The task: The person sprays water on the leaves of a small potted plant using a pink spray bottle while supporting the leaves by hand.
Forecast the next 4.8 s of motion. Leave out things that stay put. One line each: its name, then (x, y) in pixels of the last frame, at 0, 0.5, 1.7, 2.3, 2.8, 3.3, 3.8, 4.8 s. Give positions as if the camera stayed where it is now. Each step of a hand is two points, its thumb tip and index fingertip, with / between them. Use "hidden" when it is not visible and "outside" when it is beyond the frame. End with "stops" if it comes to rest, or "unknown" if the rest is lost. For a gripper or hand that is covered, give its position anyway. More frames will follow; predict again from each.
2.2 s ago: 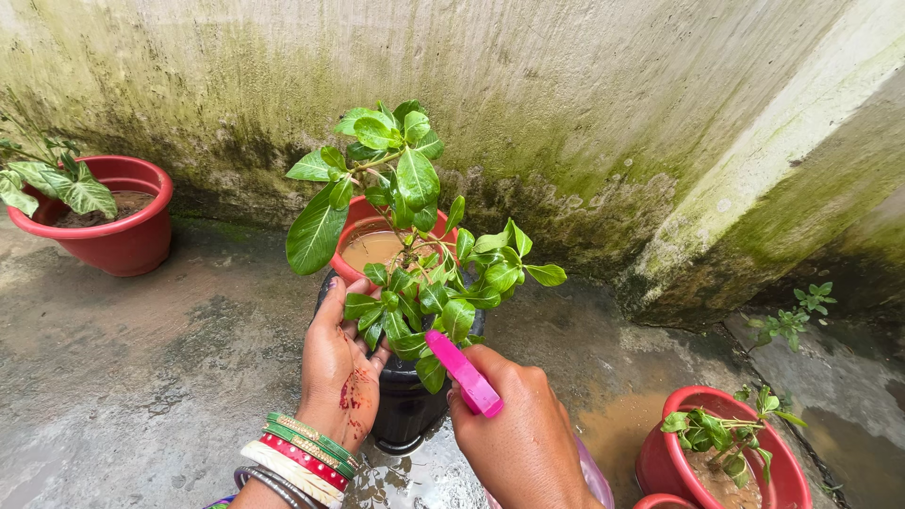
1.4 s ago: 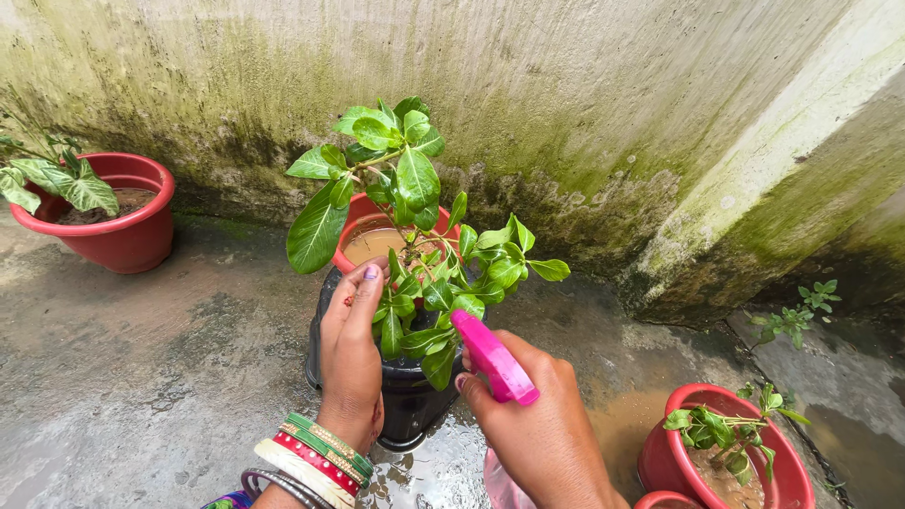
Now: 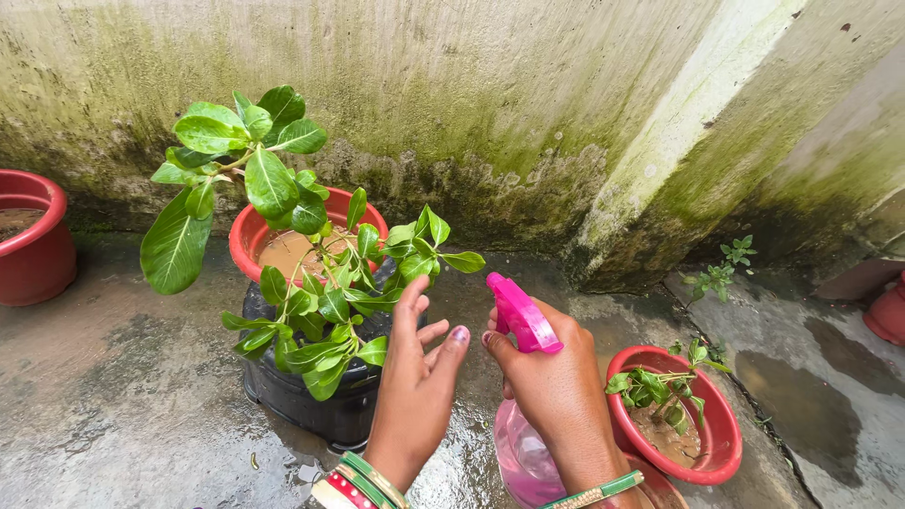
pink spray bottle: (527, 375) (521, 376) (495, 386) (475, 381) (472, 387) (483, 383) (485, 390) (491, 389)
left hand: (462, 332)/(424, 278) (435, 269)/(400, 237) (343, 274)/(380, 260) (332, 272)/(369, 262) (333, 272)/(370, 263) (337, 273)/(373, 265) (336, 274)/(374, 267) (341, 271)/(366, 272)
right hand: (482, 331)/(495, 312) (479, 331)/(485, 311) (453, 345)/(463, 329) (439, 344)/(443, 326) (428, 348)/(432, 328) (442, 347)/(444, 336) (443, 350)/(446, 336) (449, 340)/(454, 325)

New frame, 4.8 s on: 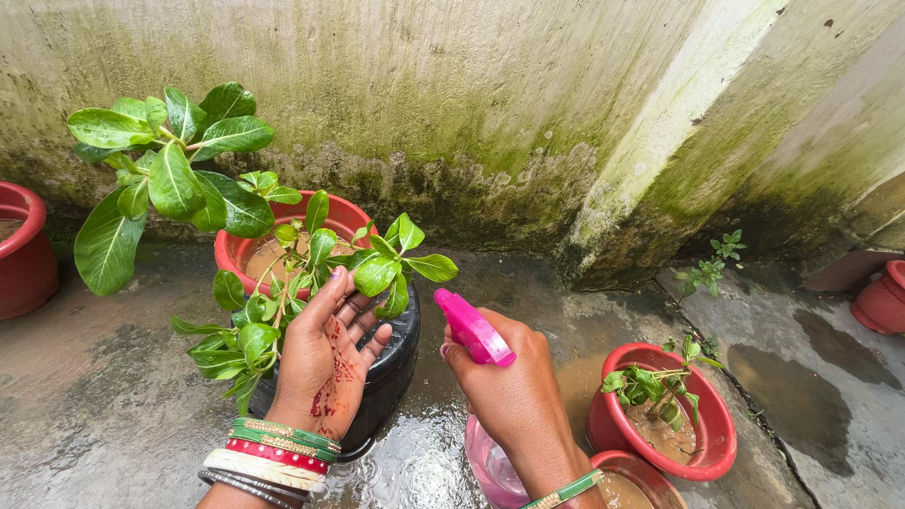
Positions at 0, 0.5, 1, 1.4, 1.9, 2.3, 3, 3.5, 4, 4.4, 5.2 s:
left hand: (334, 274)/(359, 274) (333, 276)/(360, 275) (336, 276)/(362, 279) (336, 272)/(363, 273) (340, 273)/(371, 271) (344, 271)/(372, 270) (345, 277)/(371, 275) (344, 280)/(369, 278) (344, 278)/(369, 277) (344, 279)/(369, 279) (362, 292)/(376, 286)

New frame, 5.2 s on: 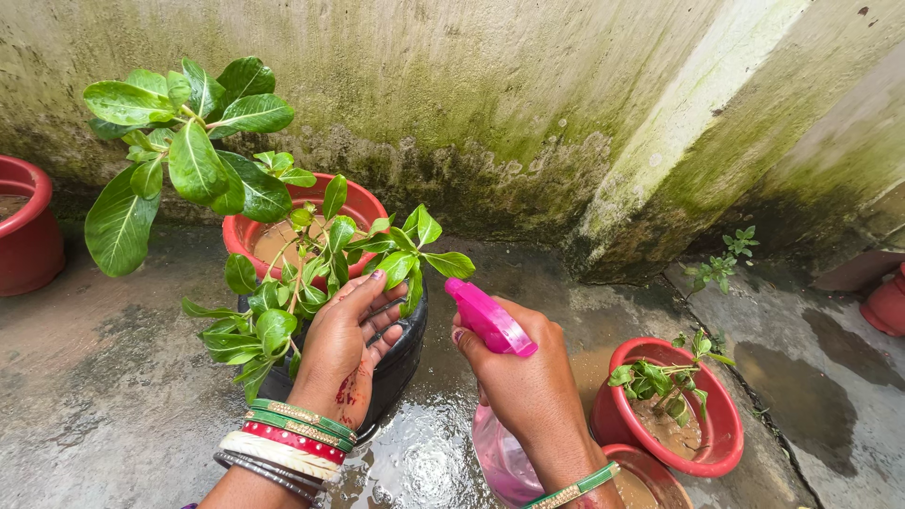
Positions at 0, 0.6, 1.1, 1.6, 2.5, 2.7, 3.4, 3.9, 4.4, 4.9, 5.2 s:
pink spray bottle: (499, 380) (498, 381) (486, 378) (469, 387) (434, 395) (438, 397) (443, 398) (441, 401) (439, 402) (441, 399) (444, 393)
left hand: (373, 279)/(387, 273) (427, 313)/(383, 265) (425, 352)/(385, 261) (402, 365)/(341, 272) (366, 354)/(304, 244) (365, 353)/(311, 246) (369, 344)/(318, 255) (354, 330)/(289, 261) (367, 336)/(296, 258) (365, 331)/(302, 268) (376, 347)/(330, 288)
right hand: (459, 337)/(461, 329) (454, 331)/(454, 325) (448, 332)/(442, 313) (433, 353)/(427, 331) (395, 348)/(402, 334) (395, 353)/(403, 342) (398, 350)/(407, 340) (395, 357)/(402, 346) (392, 360)/(401, 351) (401, 355)/(408, 338) (405, 347)/(414, 332)

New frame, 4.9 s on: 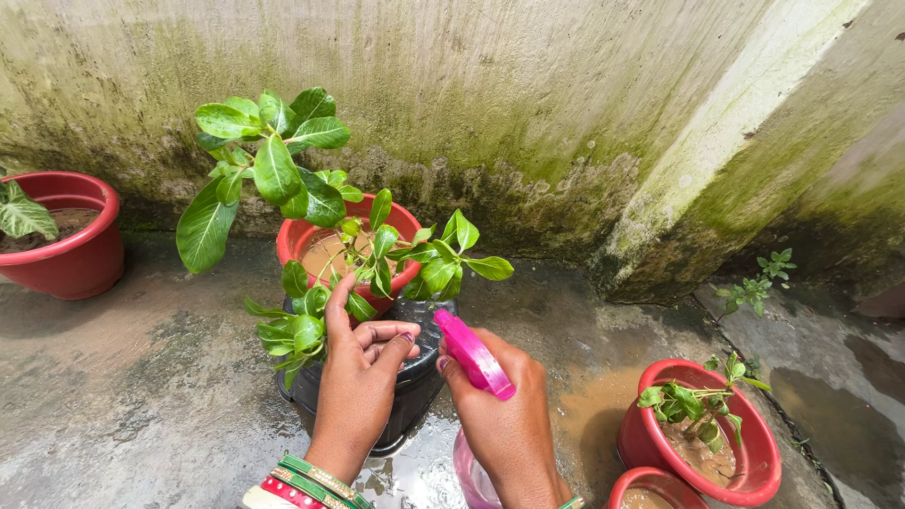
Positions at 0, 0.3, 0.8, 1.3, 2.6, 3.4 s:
pink spray bottle: (478, 406) (481, 400) (485, 394) (480, 402) (520, 413) (526, 397)
left hand: (406, 337)/(350, 275) (416, 353)/(375, 295) (393, 346)/(375, 335) (383, 339)/(373, 308) (423, 325)/(425, 307) (403, 311)/(416, 286)
right hand: (441, 361)/(448, 345) (445, 354)/(453, 340) (455, 350)/(460, 322) (439, 362)/(447, 346) (472, 376)/(477, 363) (499, 351)/(504, 310)

